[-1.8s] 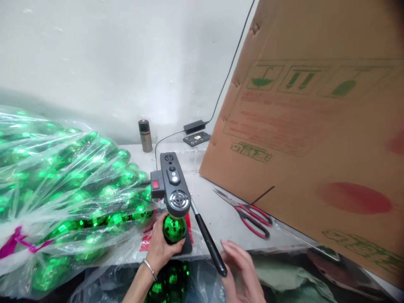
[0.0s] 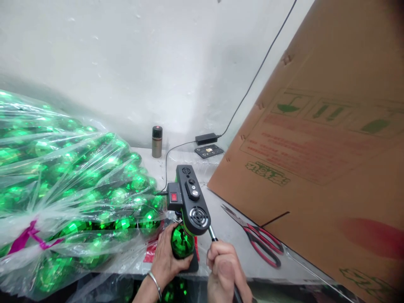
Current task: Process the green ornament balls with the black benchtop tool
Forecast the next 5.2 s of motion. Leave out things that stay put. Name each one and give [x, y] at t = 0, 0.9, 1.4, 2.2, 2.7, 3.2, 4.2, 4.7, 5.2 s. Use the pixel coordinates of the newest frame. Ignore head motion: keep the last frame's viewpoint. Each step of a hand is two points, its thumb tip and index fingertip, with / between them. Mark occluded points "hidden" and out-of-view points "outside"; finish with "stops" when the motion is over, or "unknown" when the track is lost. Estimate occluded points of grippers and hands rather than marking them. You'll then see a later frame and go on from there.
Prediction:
green faceted ornament ball: [149, 221] [149, 221] [149, 221] [150, 222] [153, 225] [157, 253] [181, 241] stops
black benchtop tool's lever handle: [228, 273] [226, 271] [239, 263] [225, 257] [220, 256] [224, 254] [223, 256] [223, 269] [223, 268]
left hand: [186, 252]/[176, 225] [186, 252]/[177, 225] [185, 252]/[177, 224] [149, 209]/[145, 212] [157, 224]/[145, 207] [151, 248]/[154, 235] [188, 248]/[175, 224] stops
right hand: [219, 255]/[209, 272] [217, 260]/[206, 276] [226, 240]/[214, 263] [221, 247]/[209, 262] [220, 246]/[210, 266] [222, 242]/[211, 264] [222, 246]/[212, 265] [221, 254]/[206, 270] [224, 253]/[206, 270]

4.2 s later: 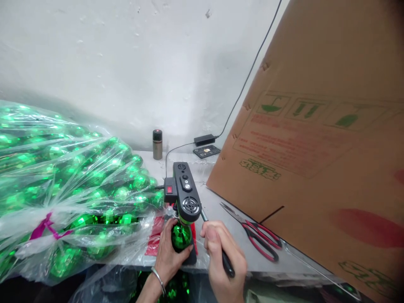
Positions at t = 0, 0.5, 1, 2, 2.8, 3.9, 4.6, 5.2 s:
green faceted ornament ball: [127, 222] [127, 222] [127, 222] [127, 222] [127, 222] [127, 222] [139, 224] [143, 250]
black benchtop tool's lever handle: [220, 248] [218, 257] [218, 254] [217, 254] [218, 257] [216, 254] stops
left hand: [188, 244]/[176, 221] [188, 244]/[177, 223] [187, 245]/[178, 223] [187, 246]/[178, 223] [187, 244]/[179, 222] [144, 261]/[152, 246] [140, 232]/[143, 209] [130, 248]/[147, 244]
right hand: [210, 230]/[202, 246] [211, 239]/[199, 254] [214, 238]/[198, 254] [211, 238]/[202, 255] [211, 240]/[201, 255] [210, 232]/[201, 249] [211, 234]/[203, 255] [209, 232]/[202, 253]

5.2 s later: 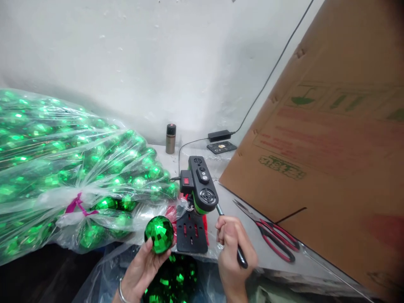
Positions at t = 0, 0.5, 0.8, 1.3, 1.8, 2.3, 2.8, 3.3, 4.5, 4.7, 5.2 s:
green faceted ornament ball: [159, 234] [173, 227] [186, 226] [191, 227] [193, 226] stops
black benchtop tool's lever handle: [234, 241] [237, 238] [238, 238] [240, 236] [241, 236] [235, 246] [235, 247] [235, 247] [233, 246] [234, 245] [234, 241]
left hand: [147, 231]/[161, 230] [172, 226]/[171, 216] [191, 233]/[177, 212] [193, 238]/[183, 214] [197, 236]/[187, 211] [197, 237]/[188, 213] [198, 237]/[188, 213] [198, 236]/[189, 213] stops
right hand: [227, 222]/[219, 241] [229, 219]/[221, 240] [229, 221]/[221, 238] [230, 218]/[221, 235] [230, 215]/[221, 232] [228, 229]/[217, 245] [228, 230]/[217, 246] [228, 230]/[217, 246] [229, 230]/[215, 243] [228, 230]/[214, 243] [230, 224]/[215, 237]

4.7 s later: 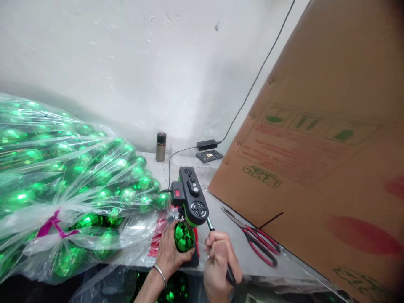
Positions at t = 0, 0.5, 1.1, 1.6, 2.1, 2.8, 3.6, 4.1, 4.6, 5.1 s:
green faceted ornament ball: [145, 202] [145, 202] [145, 202] [143, 203] [157, 237] [180, 237] [169, 231] [183, 235] [184, 238] [185, 239]
black benchtop tool's lever handle: [223, 257] [223, 253] [223, 252] [223, 254] [228, 241] [229, 247] [229, 247] [229, 247] [228, 251] [225, 258]
left hand: [187, 246]/[179, 222] [188, 244]/[178, 220] [148, 245]/[153, 229] [150, 204]/[138, 195] [155, 235]/[150, 224] [182, 244]/[171, 223] [169, 233]/[164, 220] [183, 243]/[173, 224] [188, 246]/[176, 225] [188, 248]/[177, 226]
right hand: [218, 241]/[205, 256] [219, 235]/[205, 250] [219, 232]/[207, 249] [218, 235]/[208, 253] [221, 221]/[211, 243] [220, 225]/[210, 244] [219, 225]/[209, 243] [219, 226]/[211, 244] [220, 231]/[212, 248] [218, 240]/[208, 259]

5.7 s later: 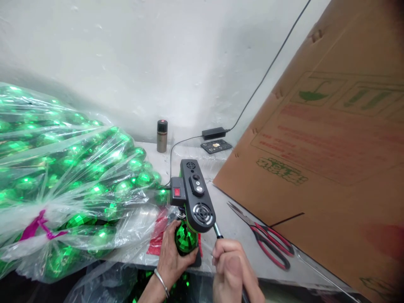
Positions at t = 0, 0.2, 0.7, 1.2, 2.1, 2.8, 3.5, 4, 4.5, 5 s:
green faceted ornament ball: [162, 197] [162, 197] [162, 197] [162, 197] [162, 197] [162, 197] [162, 197] [161, 196] [167, 213] [176, 238]
right hand: [227, 252]/[213, 274] [229, 254]/[213, 275] [228, 255]/[212, 276] [226, 254]/[212, 275] [229, 253]/[211, 274] [226, 253]/[212, 273] [227, 245]/[214, 265] [225, 246]/[213, 261] [231, 245]/[216, 270] [230, 244]/[217, 267]

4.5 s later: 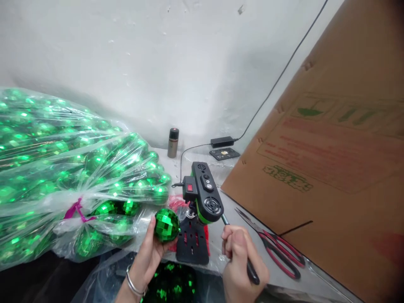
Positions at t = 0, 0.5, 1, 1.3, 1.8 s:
green faceted ornament ball: [178, 210] [187, 232] [195, 234] stops
black benchtop tool's lever handle: [242, 254] [244, 254] [243, 255] [243, 257] [240, 263]
right hand: [237, 230]/[223, 254] [236, 231]/[224, 250] [235, 232]/[224, 251] [234, 234]/[221, 251] [233, 241]/[220, 259]

